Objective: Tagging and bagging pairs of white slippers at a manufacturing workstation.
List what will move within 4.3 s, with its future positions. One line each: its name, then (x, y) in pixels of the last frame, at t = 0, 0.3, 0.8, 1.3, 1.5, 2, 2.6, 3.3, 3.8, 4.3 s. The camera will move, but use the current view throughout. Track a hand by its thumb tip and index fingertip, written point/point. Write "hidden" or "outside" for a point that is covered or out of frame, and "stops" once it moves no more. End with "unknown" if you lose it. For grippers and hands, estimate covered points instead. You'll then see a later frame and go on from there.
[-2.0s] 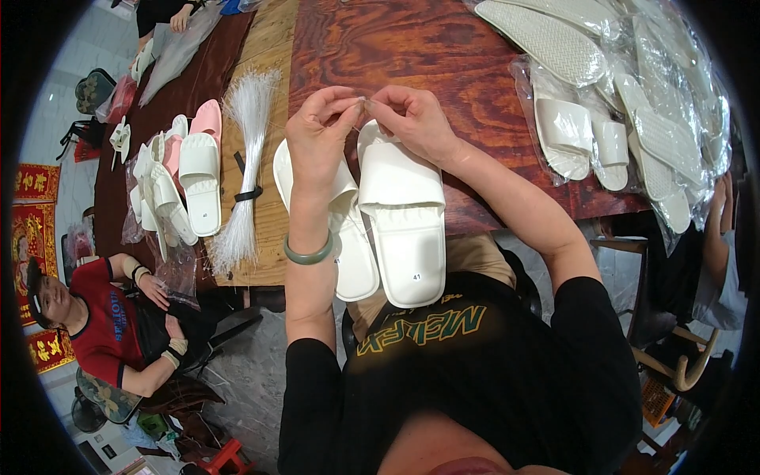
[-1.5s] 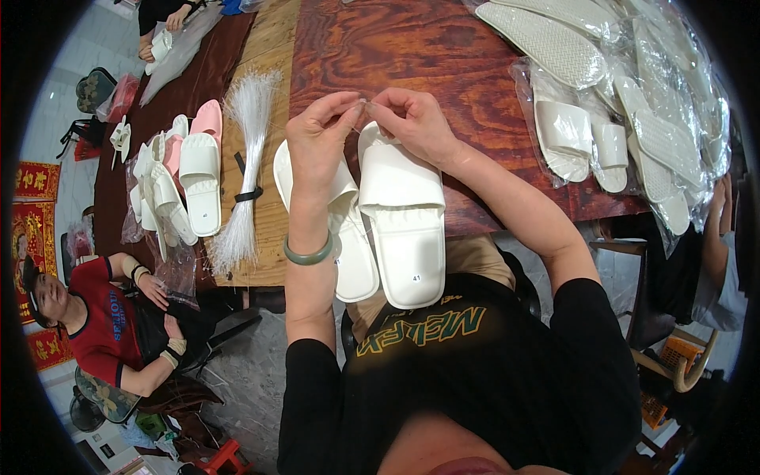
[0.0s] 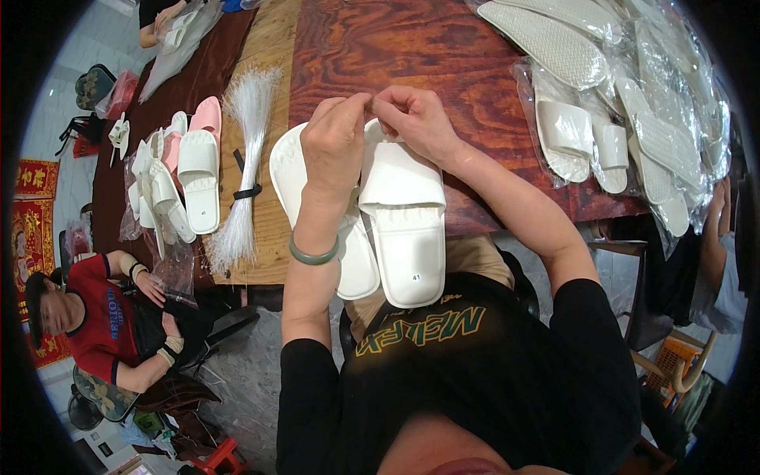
white slipper: (332, 214) (332, 214) (332, 214) (332, 214) (332, 214) (332, 214) (332, 214) (332, 214) (351, 179) (270, 118)
white slipper: (404, 211) (404, 211) (404, 211) (404, 211) (404, 211) (404, 211) (404, 211) (404, 211) (404, 211) (329, 151)
thin plastic tag string: (370, 101) (373, 93) (380, 98) (374, 100) (374, 101) (389, 82) (385, 82) hidden hidden hidden
left hand: (362, 106)/(362, 94) (361, 104)/(360, 90) (370, 99)/(371, 91) (364, 103)/(365, 94) (363, 101)/(363, 95) (385, 78)/(386, 70) (383, 81)/(386, 75) (166, 66)/(170, 62) (396, 195)/(360, 176) (279, 147)/(278, 137)
right hand: (373, 106)/(373, 116) (379, 98)/(375, 106) (382, 100)/(377, 107) (377, 105)/(373, 112) (377, 105)/(373, 110) (392, 89)/(390, 96) (393, 86)/(390, 87) (388, 130)/(380, 113) (380, 88)/(378, 88) (420, 51)/(416, 54)

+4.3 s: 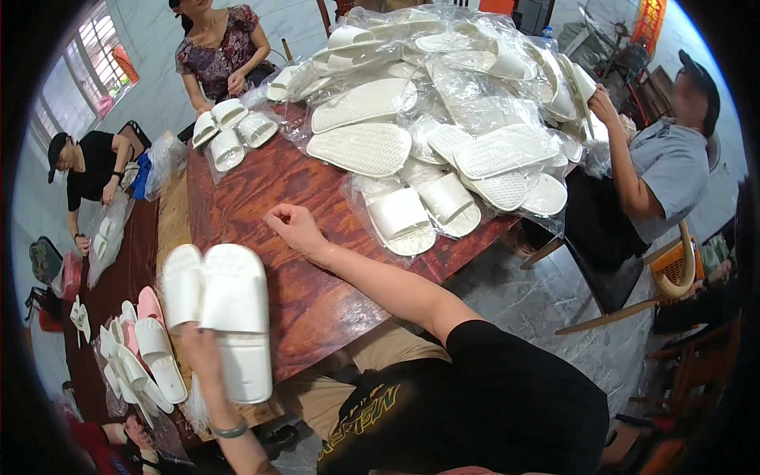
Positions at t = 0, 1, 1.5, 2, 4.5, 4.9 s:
white slipper: (190, 306) (150, 359) stops
white slipper: (236, 321) (165, 330) stops
white slipper: hidden hidden hidden hidden (369, 237) (385, 242)
white slipper: hidden hidden hidden hidden (370, 178) (394, 174)
left hand: (204, 327)/(201, 319) (115, 348)/(119, 338) outside (134, 422)/(116, 426) (133, 343)/(142, 318) (390, 254)/(339, 229)
right hand: (266, 218)/(267, 220) (261, 250)/(265, 248) (269, 249)/(272, 245) (273, 251)/(276, 246) (251, 266)/(247, 256) (392, 207)/(391, 193)

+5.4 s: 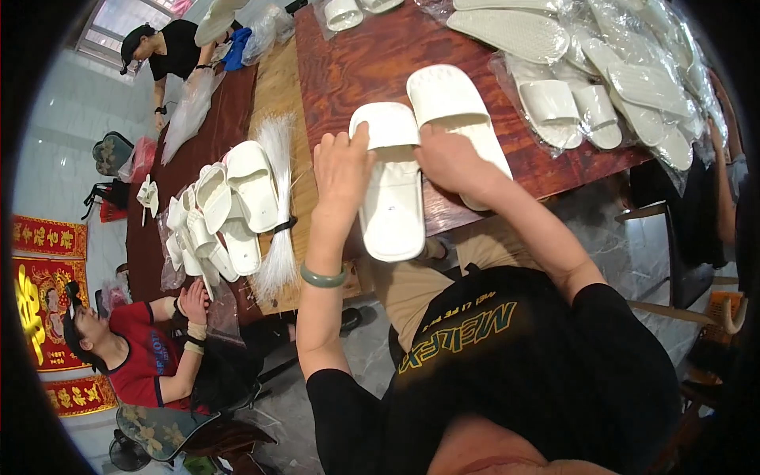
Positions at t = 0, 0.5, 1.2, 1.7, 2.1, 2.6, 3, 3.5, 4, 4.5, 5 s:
thin plastic tag string: hidden (401, 207) (379, 180) (381, 142) (381, 135) (380, 100) (381, 100) (378, 87) (366, 92) (364, 80) (441, 131)
left hand: (371, 157)/(358, 126) (395, 224)/(407, 221) (377, 182)/(377, 190) (383, 167)/(379, 173) (384, 164)/(381, 173) (433, 205)/(439, 188) (467, 179)/(472, 168) (382, 95)/(383, 97) (365, 101)/(370, 101) (356, 86)/(368, 89) (405, 83)/(405, 86)
right hand: (419, 149)/(431, 140) (407, 218)/(401, 200) (395, 98)/(392, 93) (388, 131)/(373, 131) (380, 126)/(374, 127) (377, 96)/(381, 101) (380, 95)/(381, 100) (375, 77)/(374, 80) (366, 82)/(363, 95) (376, 63)/(366, 69) (464, 142)/(469, 149)

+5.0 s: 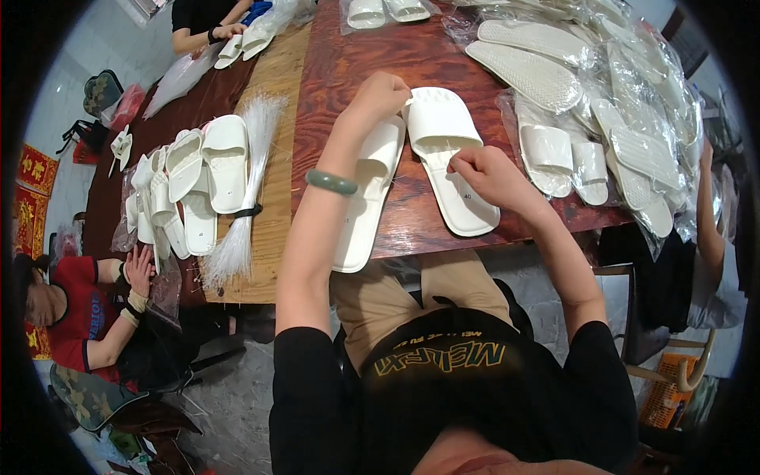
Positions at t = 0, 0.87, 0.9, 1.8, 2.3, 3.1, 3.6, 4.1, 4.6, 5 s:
white slipper: (451, 160) (452, 149) (453, 148) (451, 139) (442, 133) (453, 189) stops
thin plastic tag string: (433, 147) hidden hidden hidden (410, 116) (394, 114) (396, 103) stops
left hand: (410, 92)/(408, 95) (402, 135)/(413, 134) (401, 136)/(412, 135) (407, 135)/(409, 140) (385, 116)/(377, 117) (358, 80)/(367, 60) (378, 102)/(383, 98) (373, 103)/(381, 102) (382, 104)/(391, 106) (386, 106)/(393, 110)
right hand: (456, 162)/(458, 171) (444, 155)/(441, 146) (443, 156)/(438, 146) (428, 140)/(426, 139) (436, 127)/(439, 124) (405, 124)/(408, 126) (409, 91)/(402, 97) (400, 108)/(398, 112) stops

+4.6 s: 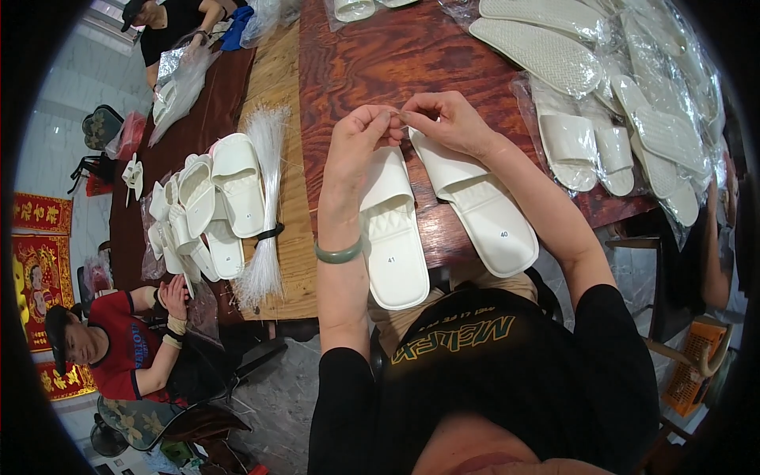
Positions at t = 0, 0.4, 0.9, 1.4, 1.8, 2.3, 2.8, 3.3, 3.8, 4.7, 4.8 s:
left hand: (387, 111)/(397, 111) (391, 113)/(400, 114) (386, 109)/(397, 113) (387, 111)/(396, 113) (385, 110)/(394, 112) (390, 111)/(398, 115) (388, 111)/(397, 115) (387, 112)/(396, 115) (367, 94)/(377, 96) (434, 238)/(396, 222) (441, 225)/(400, 213)
right hand: (408, 117)/(403, 118) (407, 117)/(405, 118) (406, 118)/(403, 120) (403, 115)/(405, 116) (405, 114)/(408, 114) (404, 115)/(407, 114) (405, 114)/(407, 115) (405, 115)/(406, 113) (416, 107)/(416, 106) (415, 127)/(414, 121) (413, 126)/(413, 120)

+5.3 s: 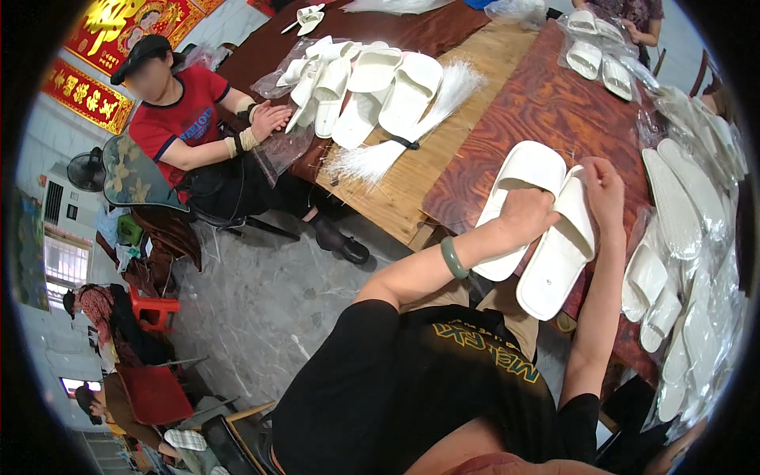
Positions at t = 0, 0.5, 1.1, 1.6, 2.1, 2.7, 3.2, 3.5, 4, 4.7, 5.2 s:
white slipper: (519, 208) (385, 47) hidden hidden hidden (389, 61) stops
white slipper: (560, 243) (422, 81) (422, 68) (422, 54) stops
bagged pair of white slippers: (672, 204) (672, 204) (672, 204) (672, 204) (672, 204) (681, 202) (675, 189) (596, 119) (553, 170) (550, 185) (566, 192)
left hand: (554, 215)/(541, 210) (378, 52)/(381, 49) (551, 60)/(557, 57) (505, 93)/(508, 90) (588, 174)/(590, 174) (616, 193)/(617, 167) (631, 190)/(638, 160) (578, 117)/(578, 110) (515, 140)/(511, 152) (540, 124)/(509, 108) (554, 131)/(550, 140)
right hand: (590, 163)/(588, 160) (585, 157)/(585, 163) (566, 150)/(571, 151) (574, 167)/(579, 161) (669, 246)/(681, 251) (693, 223)/(687, 222) (719, 170)/(703, 154) (658, 123)/(664, 117) (588, 211)/(602, 192) (566, 275)/(569, 267) (585, 249)/(607, 223)

